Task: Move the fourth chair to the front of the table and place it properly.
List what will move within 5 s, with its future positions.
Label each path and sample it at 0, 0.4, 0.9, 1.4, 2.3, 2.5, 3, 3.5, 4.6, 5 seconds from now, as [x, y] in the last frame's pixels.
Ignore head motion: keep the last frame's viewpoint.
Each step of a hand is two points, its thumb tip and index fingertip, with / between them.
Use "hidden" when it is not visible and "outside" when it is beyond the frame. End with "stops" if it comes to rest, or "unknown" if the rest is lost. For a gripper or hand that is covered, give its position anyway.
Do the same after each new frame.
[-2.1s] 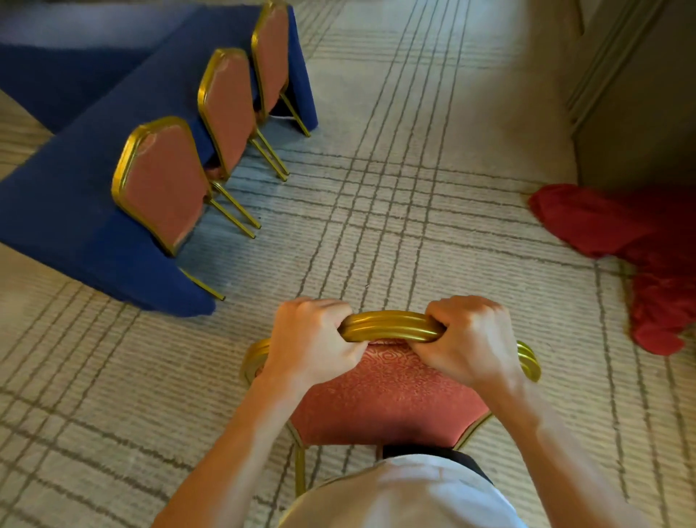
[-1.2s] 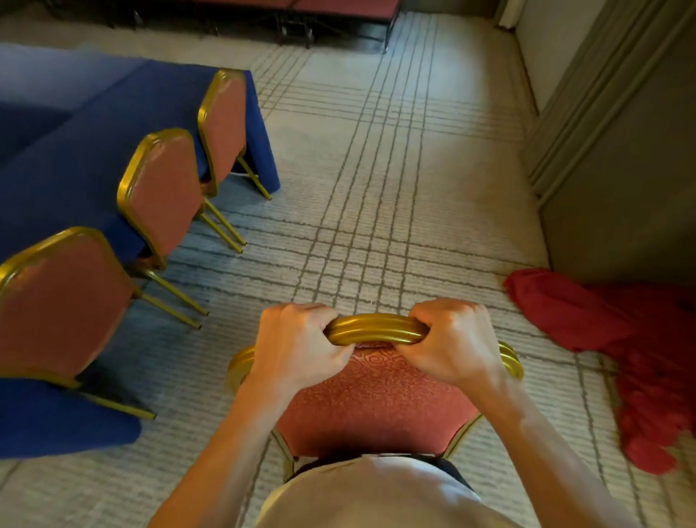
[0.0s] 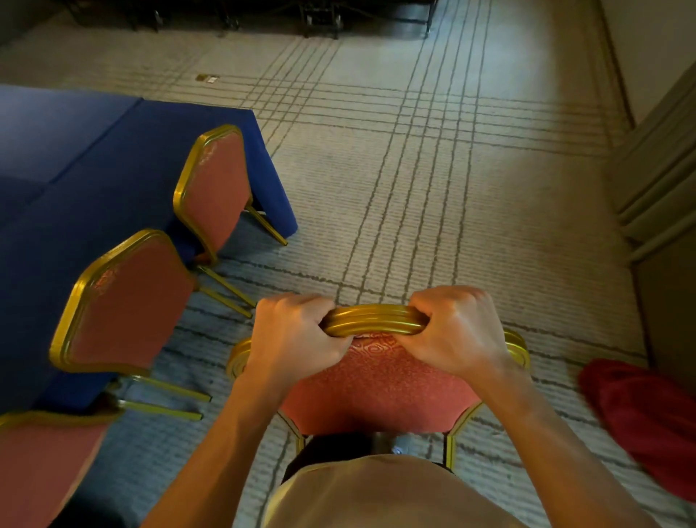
red banquet chair with gold frame: [376, 376] [350, 229] [336, 125] [340, 57] outside outside outside outside outside outside
left hand: [343, 319]/[321, 328] [330, 198]/[313, 201] [322, 105]/[306, 100] [321, 48]/[313, 44] outside outside outside outside outside outside
right hand: [399, 316]/[430, 327] [367, 191]/[388, 198] [354, 108]/[366, 95] [349, 40]/[360, 37] outside outside outside outside outside outside

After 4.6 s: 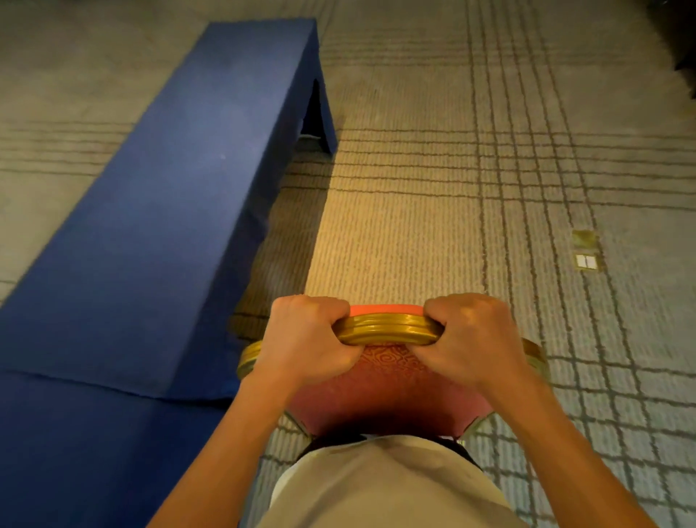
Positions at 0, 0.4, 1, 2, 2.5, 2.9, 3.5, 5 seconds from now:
red banquet chair with gold frame: [387, 379] [366, 337] [325, 280] [273, 278] [257, 285] [252, 284] [256, 287] [258, 301]
left hand: [359, 337]/[332, 334] [321, 272]/[296, 277] [233, 209]/[212, 206] [181, 190]/[166, 190] [176, 215]/[162, 214] [163, 218]/[153, 218] [172, 227]/[159, 225] [214, 251]/[200, 255]
right hand: [411, 330]/[436, 334] [368, 254]/[390, 252] [272, 183]/[281, 170] [197, 162]/[202, 146] [186, 187]/[189, 172] [187, 197]/[187, 176] [182, 203]/[184, 189] [226, 232]/[218, 228]

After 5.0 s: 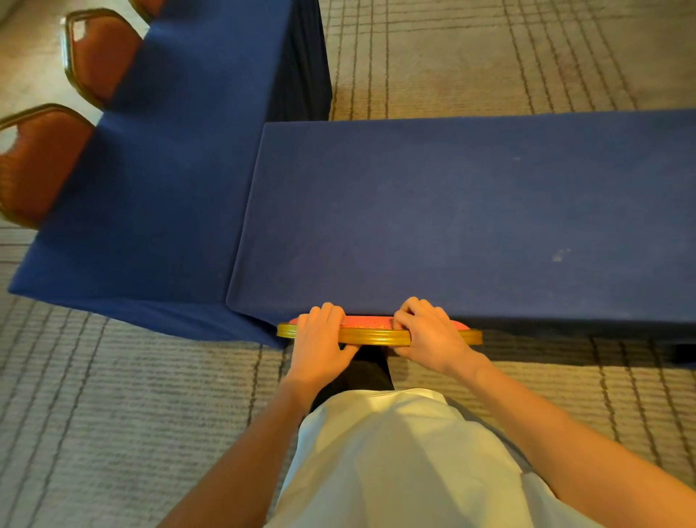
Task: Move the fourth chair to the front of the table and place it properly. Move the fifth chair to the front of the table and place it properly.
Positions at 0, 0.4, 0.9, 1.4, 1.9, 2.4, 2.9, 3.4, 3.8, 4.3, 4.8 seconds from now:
red banquet chair with gold frame: [375, 334] [374, 329] [373, 331] [375, 326] [414, 307] [414, 307] hidden hidden hidden hidden hidden
left hand: [357, 337]/[343, 326] [360, 337]/[354, 318] [360, 343]/[359, 319] [329, 352]/[330, 319] [157, 411]/[147, 371] outside outside outside outside outside outside
right hand: [389, 344]/[393, 332] [389, 342]/[393, 331] [387, 343]/[389, 328] [367, 350]/[366, 320] [164, 398]/[163, 355] outside outside outside outside outside outside

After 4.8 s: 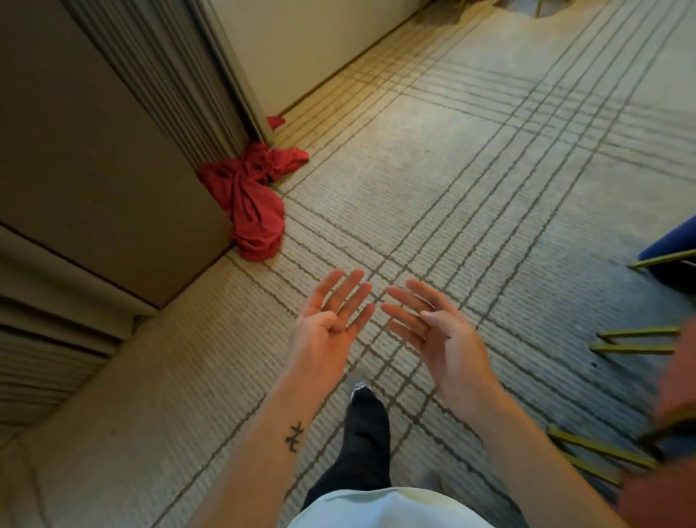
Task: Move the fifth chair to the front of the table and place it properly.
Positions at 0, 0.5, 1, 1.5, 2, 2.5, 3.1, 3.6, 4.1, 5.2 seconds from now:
left hand: [347, 332]/[347, 277] [354, 161]/[359, 126] [411, 81]/[418, 54] [434, 28]/[436, 10] outside outside outside outside outside outside
right hand: [424, 314]/[405, 287] [400, 143]/[392, 123] [446, 77]/[443, 52] [467, 29]/[464, 8] outside outside outside outside outside outside

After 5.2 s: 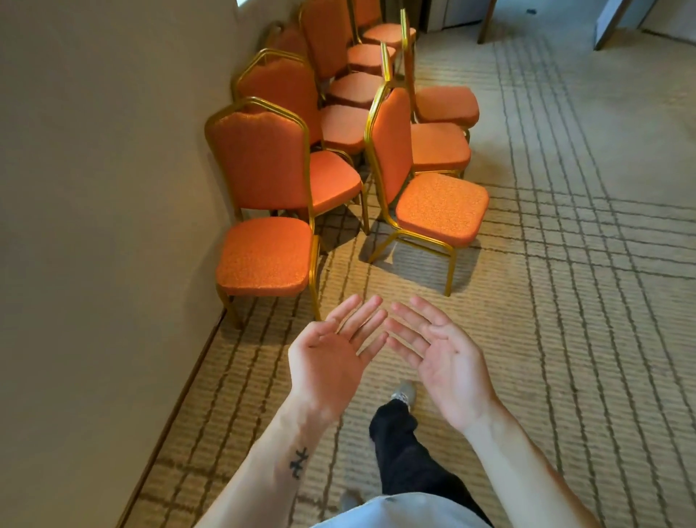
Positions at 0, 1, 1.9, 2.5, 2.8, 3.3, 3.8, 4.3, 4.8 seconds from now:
red banquet chair with gold frame: [422, 194] [422, 194] [422, 194] [422, 194] [417, 198] [432, 202] [446, 205] [467, 206] [486, 222]
left hand: [343, 320]/[365, 298] [342, 108]/[354, 110] [373, 63]/[381, 67] [370, 69]/[380, 70] [374, 69]/[384, 76] [395, 65]/[403, 71] [454, 53]/[458, 57] [507, 62]/[515, 57] [549, 73]/[560, 79]
right hand: [429, 320]/[410, 298] [384, 110]/[378, 106] [408, 62]/[403, 57] [392, 81]/[392, 78] [380, 73]/[382, 77] [396, 82]/[399, 76] [442, 73]/[452, 75] [504, 64]/[513, 66] [548, 77]/[562, 76]

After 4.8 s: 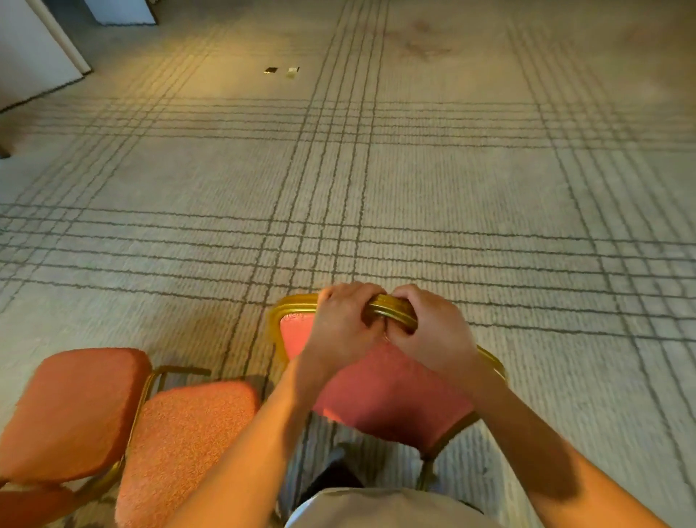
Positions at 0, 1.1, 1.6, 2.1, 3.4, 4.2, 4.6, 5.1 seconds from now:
red banquet chair with gold frame: [386, 376] [387, 374] [395, 359] [428, 334] [567, 329] [678, 320] outside outside
left hand: [379, 319]/[382, 300] [375, 298]/[367, 290] [408, 269]/[382, 271] [472, 236]/[445, 234] outside/[687, 174] outside outside outside
right hand: [386, 322]/[389, 300] [410, 312]/[432, 319] [444, 278]/[468, 292] [508, 251]/[534, 260] outside outside outside outside

